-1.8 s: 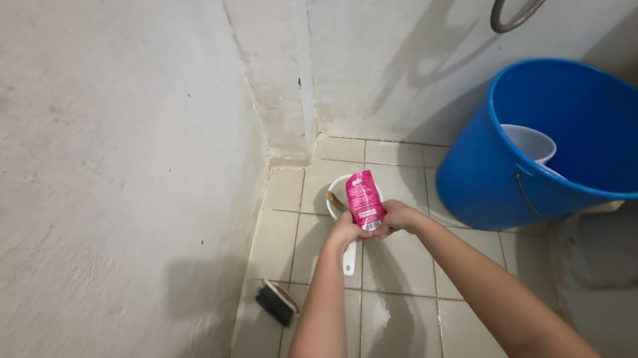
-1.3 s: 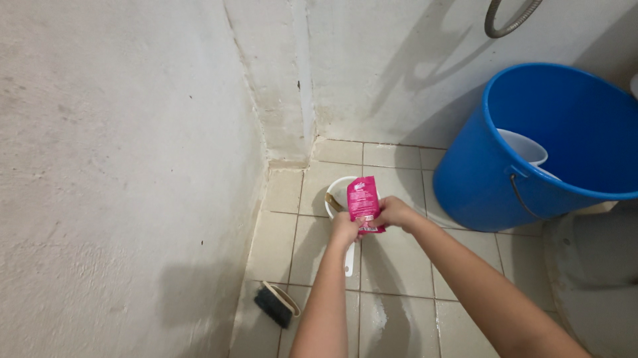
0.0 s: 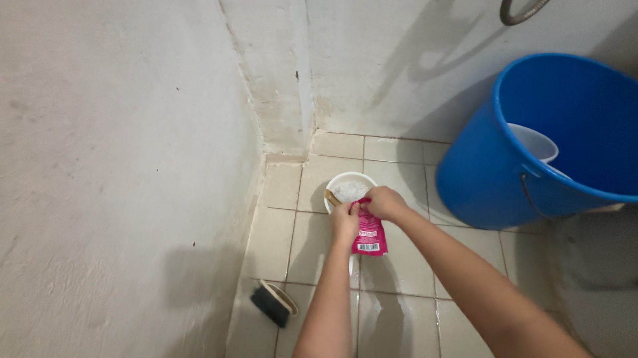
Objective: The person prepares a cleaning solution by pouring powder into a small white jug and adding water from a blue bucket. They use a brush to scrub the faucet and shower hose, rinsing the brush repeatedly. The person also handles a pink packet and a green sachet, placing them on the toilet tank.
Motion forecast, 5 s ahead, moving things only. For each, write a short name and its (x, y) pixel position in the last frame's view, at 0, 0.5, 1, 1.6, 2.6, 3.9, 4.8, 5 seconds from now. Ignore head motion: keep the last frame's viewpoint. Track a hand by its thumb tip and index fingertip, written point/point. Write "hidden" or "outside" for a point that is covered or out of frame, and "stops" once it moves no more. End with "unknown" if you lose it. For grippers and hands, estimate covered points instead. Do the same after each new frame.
pink packet: (369, 229) (370, 229) (409, 212) outside outside stops
white plastic dipper jug: (350, 192) (350, 192) (350, 192) (350, 192) (350, 192) (343, 206) (391, 160) (395, 154)
small wooden-handled brush: (332, 198) (332, 198) (332, 198) (332, 198) (332, 198) (351, 207) (409, 160) (430, 132)
left hand: (357, 204)/(356, 209) (353, 208)/(351, 212) (394, 183)/(398, 181) outside (390, 201)/(398, 173) (343, 239)/(320, 210) (392, 197)/(373, 167) (397, 193)/(372, 161)
right hand: (361, 207)/(366, 204) (371, 207)/(376, 205) (421, 188)/(425, 183) outside (513, 189)/(521, 163) (355, 220)/(355, 215) (422, 167)/(420, 155) (446, 146)/(439, 129)

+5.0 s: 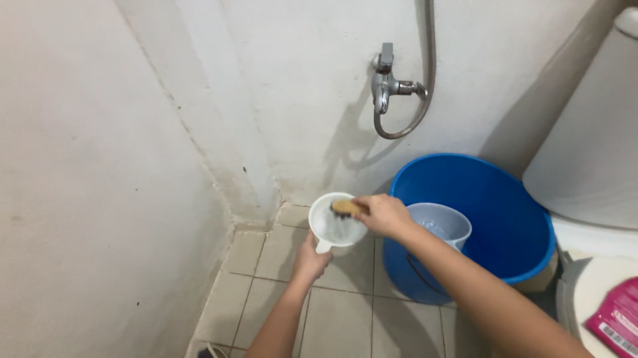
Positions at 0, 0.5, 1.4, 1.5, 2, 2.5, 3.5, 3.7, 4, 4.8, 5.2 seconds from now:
white plastic dipper jug: (338, 222) (340, 197) (334, 172) (333, 170) (327, 173) (323, 175) (314, 179) (314, 179) (309, 180) (320, 247) (326, 252)
small wooden-handled brush: (348, 208) (381, 146) (402, 71) (402, 67) (391, 77) (393, 100) (405, 67) (402, 74) (404, 60) (348, 208) (348, 213)
left hand: (329, 253)/(315, 226) (329, 231)/(325, 202) (331, 210)/(321, 176) (331, 209)/(321, 174) (328, 211)/(321, 177) (326, 212)/(320, 179) (323, 216)/(319, 181) (324, 216)/(318, 182) (324, 218)/(321, 185) (322, 280)/(313, 248) (318, 288)/(314, 254)
right hand: (352, 219)/(353, 206) (384, 166)/(397, 146) (400, 88)/(422, 61) (400, 88)/(423, 62) (389, 99)/(412, 70) (391, 121)/(413, 95) (414, 72)/(422, 56) (410, 81)/(416, 68) (407, 61)/(409, 61) (351, 217)/(365, 206) (348, 225)/(362, 213)

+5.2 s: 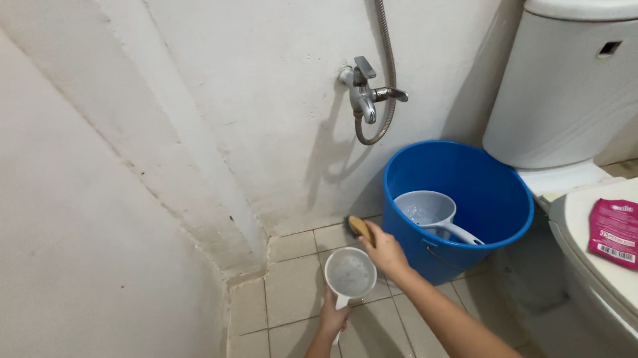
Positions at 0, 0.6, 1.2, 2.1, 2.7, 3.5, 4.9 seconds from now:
white plastic dipper jug: (350, 273) (410, 252) stops
small wooden-handled brush: (359, 228) (363, 189) outside hidden hidden hidden outside
metal shower hose: (389, 55) (389, 55) (389, 55) (389, 55) (389, 55) hidden outside
left hand: (347, 310)/(327, 280) (356, 235)/(333, 214) (363, 98)/(330, 59) unknown
right hand: (361, 238)/(367, 222) (368, 203)/(373, 185) (451, 3)/outside unknown

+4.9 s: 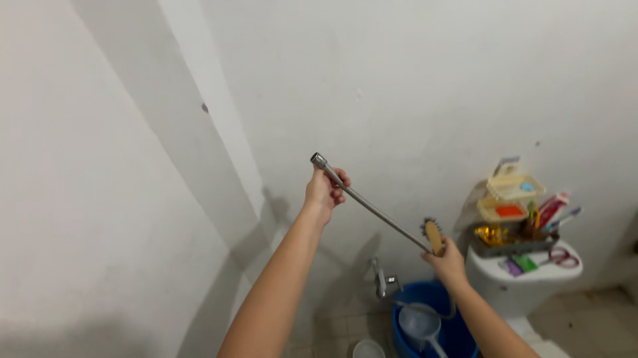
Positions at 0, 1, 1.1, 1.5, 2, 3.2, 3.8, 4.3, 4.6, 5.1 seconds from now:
small wooden-handled brush: (434, 237) (423, 288) (424, 288) (422, 298) (396, 319) (370, 347) (374, 349) (367, 348) (366, 350) (372, 347)
metal shower hose: (387, 221) (402, 327) (400, 326) (399, 316) (390, 330) (397, 326) stops
left hand: (318, 158)/(342, 176) (365, 352)/(372, 349) (366, 354)/(372, 351) (366, 344)/(372, 338) (362, 335)/(373, 335) (339, 331)/(369, 336) (356, 337)/(371, 338) (362, 353)/(369, 336) (362, 357)/(364, 330) (358, 356)/(360, 328)
right hand: (422, 254)/(437, 240) (424, 308)/(420, 290) (425, 308)/(420, 289) (417, 314)/(421, 302) (398, 326)/(397, 328) (372, 357)/(373, 352) stops

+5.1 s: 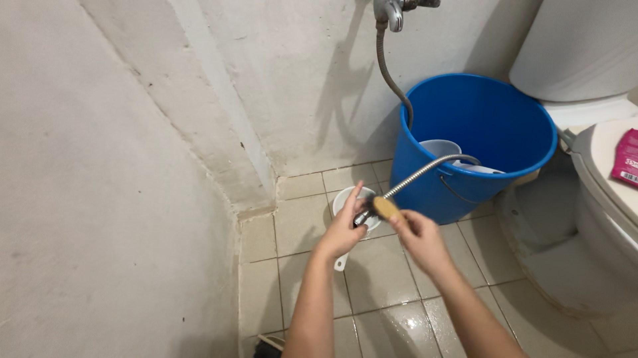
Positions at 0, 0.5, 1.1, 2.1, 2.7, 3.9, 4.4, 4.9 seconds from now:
small wooden-handled brush: (387, 210) (391, 207) (377, 207) (400, 205) (442, 200) (471, 134) (415, 57) (393, 48)
metal shower hose: (426, 169) (428, 171) (432, 171) (447, 170) (463, 169) (415, 63) stops
left hand: (362, 230)/(360, 182) (359, 208)/(353, 192) (356, 203)/(361, 189) (370, 197)/(373, 179) (390, 178)/(387, 164) (446, 155)/(434, 130) (363, 122)/(353, 83) (353, 136)/(348, 93)
right hand: (392, 222)/(390, 219) (400, 215)/(392, 221) (383, 217)/(379, 220) (406, 218)/(397, 220) (445, 215)/(437, 213) (470, 143)/(473, 135) (418, 72)/(411, 74) (392, 56)/(390, 51)

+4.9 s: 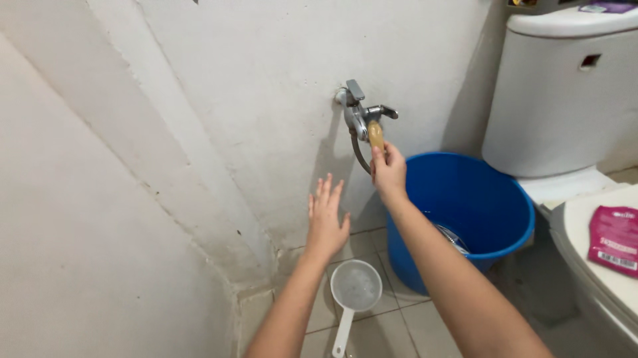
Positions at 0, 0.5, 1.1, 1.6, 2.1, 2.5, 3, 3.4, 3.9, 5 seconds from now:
small wooden-handled brush: (376, 136) (375, 145) (381, 147) (381, 122) (392, 88) (378, 105) (381, 96) (376, 98) (385, 103) (373, 100)
left hand: (346, 215)/(338, 180) (351, 219)/(343, 182) (361, 161)/(358, 128) (364, 142)/(363, 119) (382, 124)/(344, 97) (380, 125)/(349, 102) (378, 124)/(348, 100) (378, 121)/(348, 98) (374, 118)/(348, 98) (376, 116)/(350, 99)
right hand: (375, 144)/(374, 138) (375, 151)/(373, 150) (384, 161)/(380, 161) (384, 132)/(377, 136) (403, 77)/(411, 96) (380, 96)/(394, 99) (386, 85)/(398, 97) (383, 83)/(391, 95) (396, 85)/(403, 99) (380, 87)/(391, 105)

